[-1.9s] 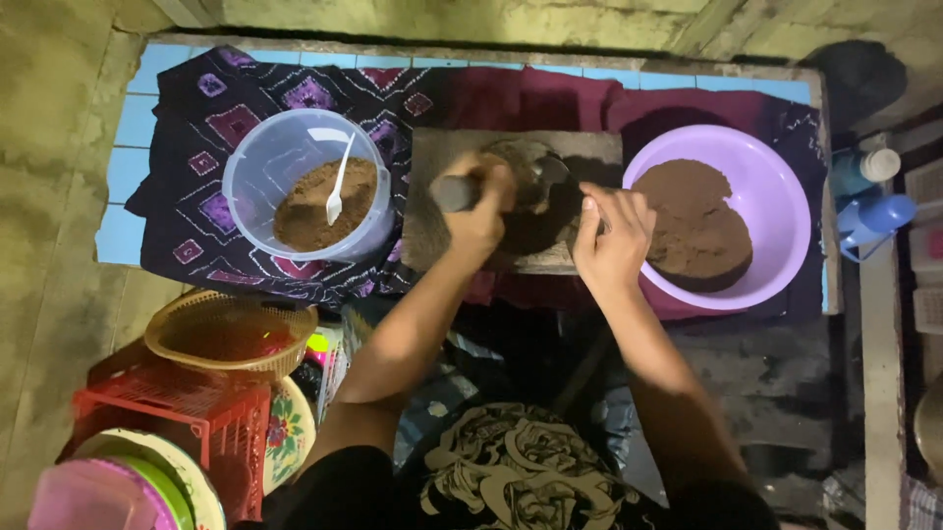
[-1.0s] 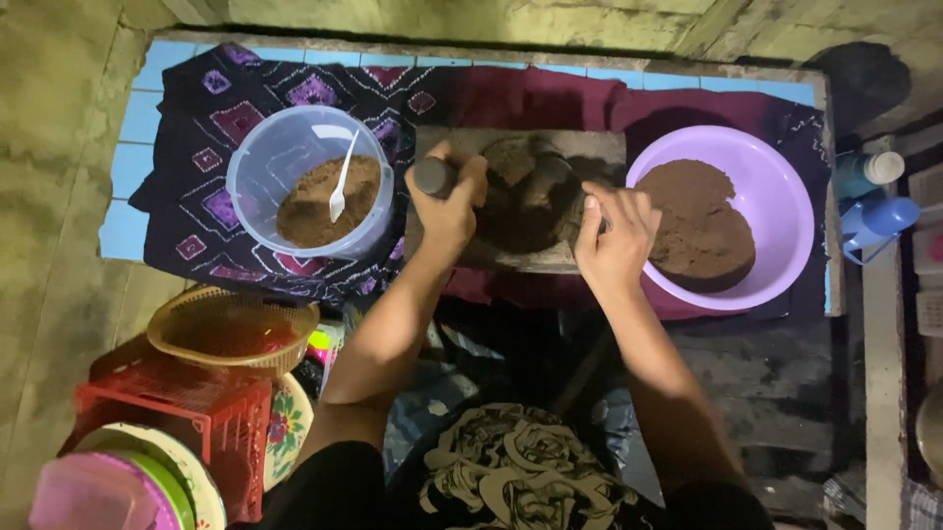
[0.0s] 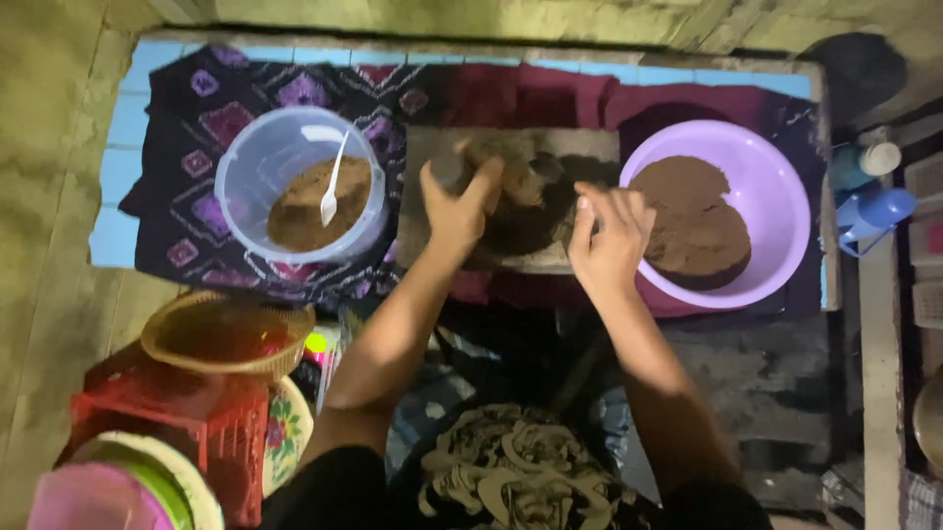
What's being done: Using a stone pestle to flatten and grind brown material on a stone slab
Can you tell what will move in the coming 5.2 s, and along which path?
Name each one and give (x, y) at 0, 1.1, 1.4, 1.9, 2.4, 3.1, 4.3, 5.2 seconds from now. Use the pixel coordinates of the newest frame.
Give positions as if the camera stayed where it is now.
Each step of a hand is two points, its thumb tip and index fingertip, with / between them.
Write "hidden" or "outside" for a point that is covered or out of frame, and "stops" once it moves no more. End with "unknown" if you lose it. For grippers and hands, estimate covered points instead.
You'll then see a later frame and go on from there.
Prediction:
dark stone pestle: (471, 180) (490, 176) (492, 183) (426, 226) (431, 224) (421, 226) (429, 215) (473, 198)
metal spoon: (566, 177) (567, 180) (564, 179) (544, 196) (547, 194) (544, 196) (554, 202) (563, 201)
left hand: (500, 163)/(488, 197) (520, 150)/(514, 186) (525, 161)/(519, 188) (412, 216)/(410, 246) (409, 209)/(414, 241) (387, 209)/(399, 239) (427, 187)/(421, 218) (506, 180)/(495, 210)
right hand: (585, 199)/(574, 187) (585, 198)/(574, 187) (582, 198)/(573, 187) (550, 194)/(548, 202) (556, 189)/(557, 198) (540, 202)/(540, 207) (565, 213)/(561, 211) (571, 210)/(567, 211)

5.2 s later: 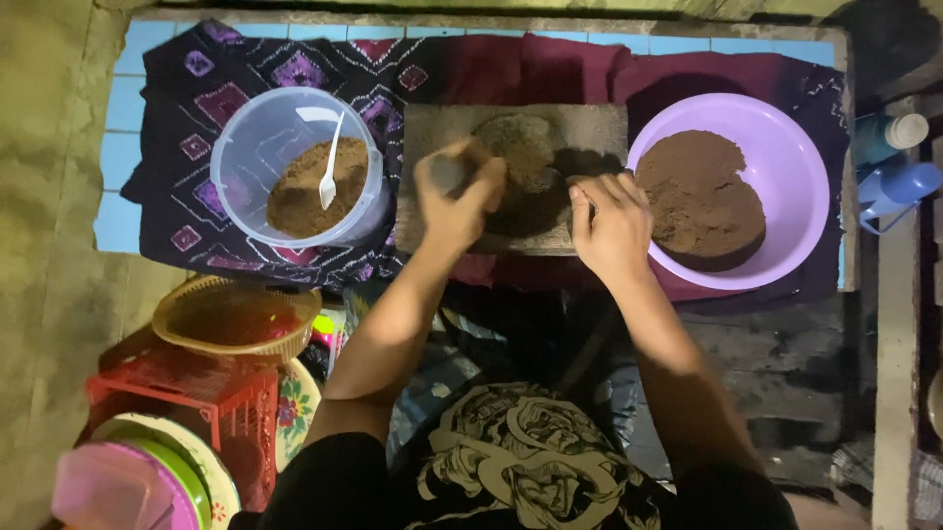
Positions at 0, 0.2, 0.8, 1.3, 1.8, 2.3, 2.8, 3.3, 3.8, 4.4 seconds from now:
dark stone pestle: (471, 180) (473, 183) (477, 175) (469, 171) (480, 169) (483, 194) (462, 157) (475, 148) (475, 94) (479, 92)
metal spoon: (567, 181) (567, 180) (570, 176) (565, 174) (568, 168) (570, 173) (564, 167) (547, 179) (530, 147) (530, 147)
left hand: (505, 160)/(494, 192) (515, 163)/(503, 201) (506, 157)/(496, 189) (498, 137)/(486, 177) (511, 141)/(499, 179) (517, 187)/(499, 218) (492, 123)/(480, 153) (514, 111)/(510, 136) (501, 46)/(496, 47) (412, 43)/(443, 32)
right hand: (576, 190)/(571, 192) (577, 190)/(573, 194) (579, 186)/(574, 187) (577, 187)/(573, 183) (582, 186)/(573, 174) (577, 188)/(574, 187) (579, 189)/(570, 178) (542, 167)/(548, 173) (558, 89)/(566, 66) (573, 62)/(554, 54)

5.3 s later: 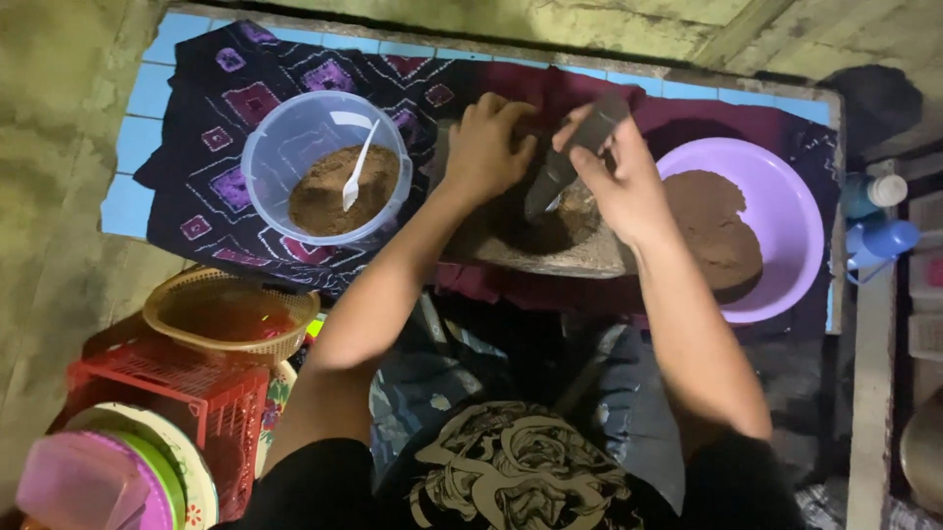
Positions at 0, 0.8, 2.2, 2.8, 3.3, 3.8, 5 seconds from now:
dark stone pestle: (572, 159) (609, 205) (597, 222) (601, 217) (594, 215) (584, 220) (594, 182)
left hand: (530, 141)/(533, 110) (516, 149)/(518, 132) (475, 148)/(478, 147) (473, 145)/(478, 147) (474, 142)/(477, 151) (477, 144)/(486, 146) (471, 142)/(480, 140)
right hand: (575, 149)/(574, 121) (643, 171)/(648, 178) (623, 190)/(630, 220) (603, 187)/(611, 212) (606, 182)/(615, 210) (589, 189)/(604, 210) (608, 140)/(615, 167)

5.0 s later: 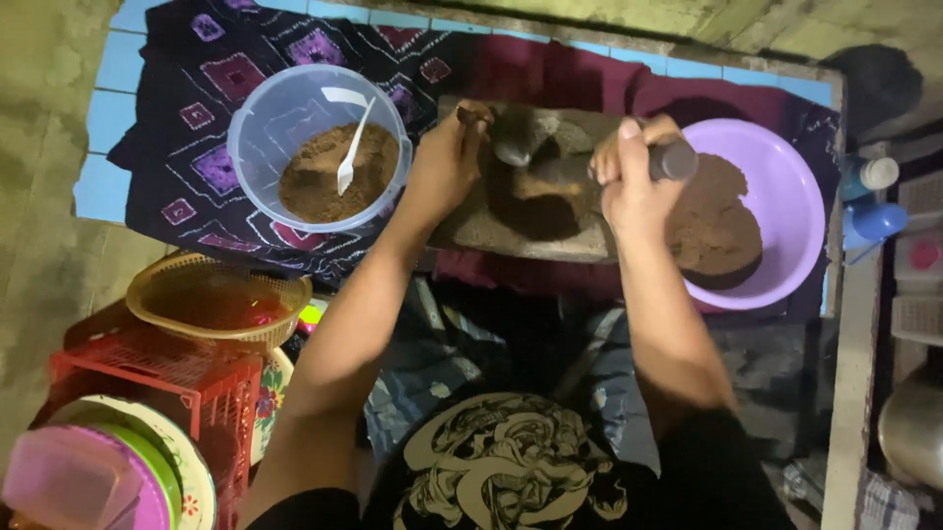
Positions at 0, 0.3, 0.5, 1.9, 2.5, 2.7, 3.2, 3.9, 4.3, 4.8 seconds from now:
dark stone pestle: (607, 166) (609, 189) (602, 189) (612, 215) (627, 210) (611, 208) (606, 202) (603, 221) (593, 220) (590, 208)
left hand: (479, 122)/(487, 120) (481, 123)/(491, 122) (478, 122)/(488, 120) (484, 127)/(494, 133) (481, 124)/(489, 136) (484, 124)/(492, 131) (488, 125)/(494, 134) (498, 124)/(499, 140) (495, 129)/(504, 138) (502, 132)/(508, 143)
right hand: (627, 123)/(632, 151) (633, 157)/(644, 174) (614, 153)/(624, 179) (615, 185)/(620, 209) (662, 172)/(674, 188) (627, 169)/(639, 194) (635, 168)/(638, 195) (618, 212)/(627, 231) (603, 204)/(611, 240) (581, 178)/(587, 220)

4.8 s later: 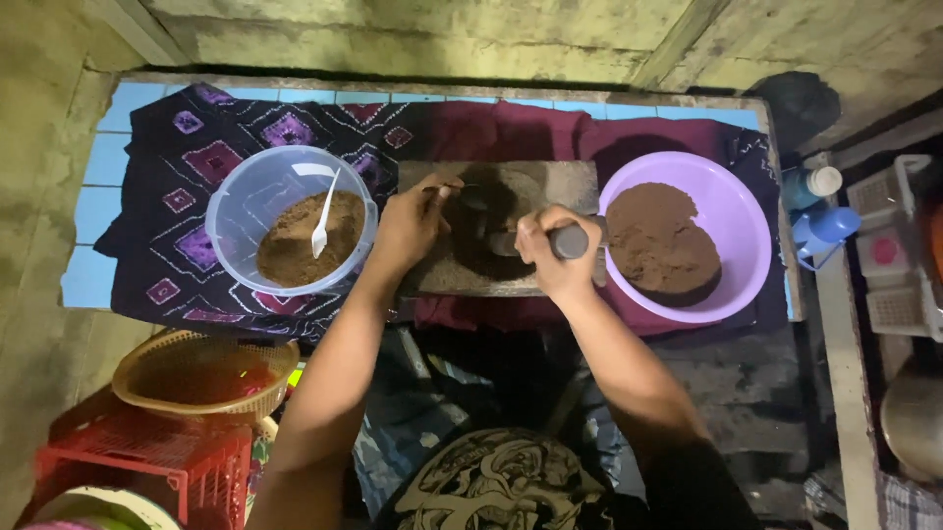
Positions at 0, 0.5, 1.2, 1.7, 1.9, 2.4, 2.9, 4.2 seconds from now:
dark stone pestle: (536, 243) (546, 266) (548, 246) (547, 224) (567, 228) (543, 219) (550, 230) (539, 246)
right hand: (523, 217)/(536, 253) (543, 246)/(552, 284) (550, 222)/(551, 249) (548, 190)/(558, 219) (589, 199)/(593, 228) (553, 190)/(557, 211) (560, 201)/(569, 217) (546, 220)/(556, 250)

